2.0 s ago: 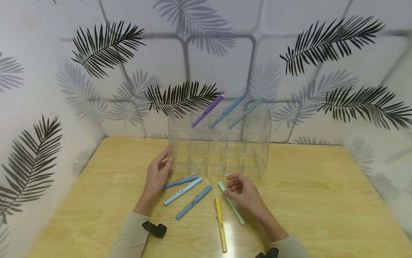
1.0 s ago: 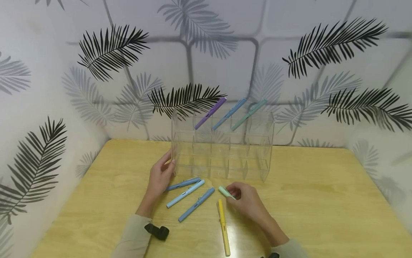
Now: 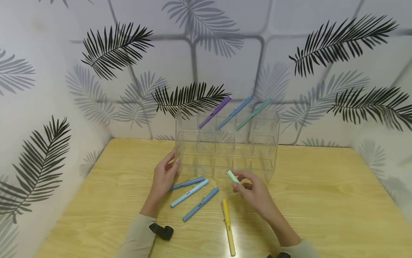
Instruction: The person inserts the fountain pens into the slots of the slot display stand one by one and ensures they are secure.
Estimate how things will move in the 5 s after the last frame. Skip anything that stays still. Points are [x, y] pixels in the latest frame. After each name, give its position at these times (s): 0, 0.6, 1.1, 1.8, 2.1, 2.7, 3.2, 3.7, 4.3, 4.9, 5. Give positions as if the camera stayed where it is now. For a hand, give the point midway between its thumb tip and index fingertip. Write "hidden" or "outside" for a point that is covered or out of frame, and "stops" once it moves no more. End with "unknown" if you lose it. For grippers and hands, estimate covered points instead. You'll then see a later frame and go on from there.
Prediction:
mint green fountain pen: [239, 185] [240, 176] [233, 159] [224, 129] [220, 126] [214, 133] [213, 137] stops
right hand: [230, 175] [233, 161] [234, 141] [234, 118] [231, 117] [225, 123] [223, 126] [225, 127] [236, 130] [231, 153] [231, 157]

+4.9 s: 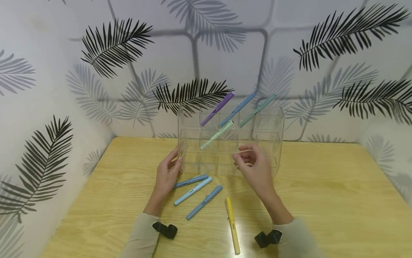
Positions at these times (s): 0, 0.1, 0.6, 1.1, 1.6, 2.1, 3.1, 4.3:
yellow fountain pen: [232, 226] [232, 226] [232, 226] [233, 225] [237, 223] [236, 213] [243, 187] [247, 141]
right hand: [234, 151] [234, 155] [230, 177] [226, 195] [225, 200] [227, 201] [236, 176] [257, 129]

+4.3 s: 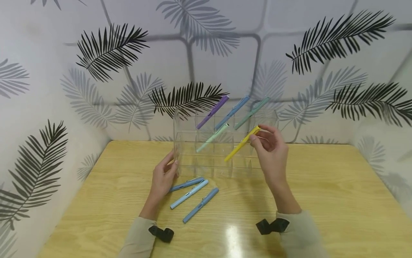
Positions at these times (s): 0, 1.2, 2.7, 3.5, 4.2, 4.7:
yellow fountain pen: [242, 143] [232, 134] [232, 139] stops
right hand: [251, 131] [244, 124] [245, 127] [241, 144] [204, 172] [200, 182]

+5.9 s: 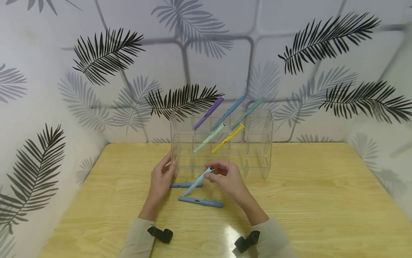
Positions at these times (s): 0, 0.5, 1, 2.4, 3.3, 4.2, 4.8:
pale blue fountain pen: [198, 181] [225, 172] [246, 167] [258, 128] [245, 137] stops
right hand: [206, 168] [224, 148] [237, 144] [269, 118] [254, 125] [256, 127] [260, 126]

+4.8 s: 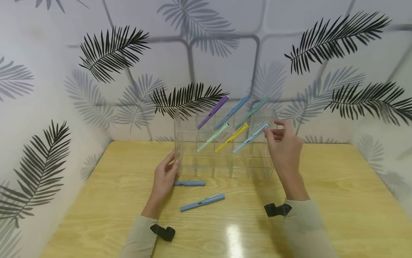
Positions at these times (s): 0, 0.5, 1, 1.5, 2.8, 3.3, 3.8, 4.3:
steel blue fountain pen: [203, 202] [203, 202] [203, 202] [203, 202] [204, 200] [212, 189] [225, 180] [231, 173]
right hand: [265, 126] [258, 141] [241, 159] [227, 173] [220, 191] [225, 179] [233, 166] [237, 156]

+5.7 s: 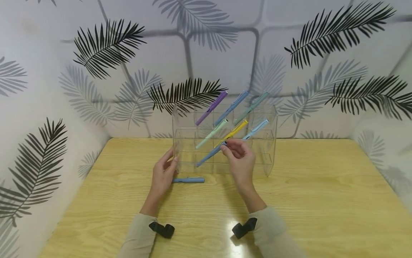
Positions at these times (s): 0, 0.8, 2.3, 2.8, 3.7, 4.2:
right hand: [224, 143] [222, 145] [232, 147] [215, 156] [204, 174] [202, 177]

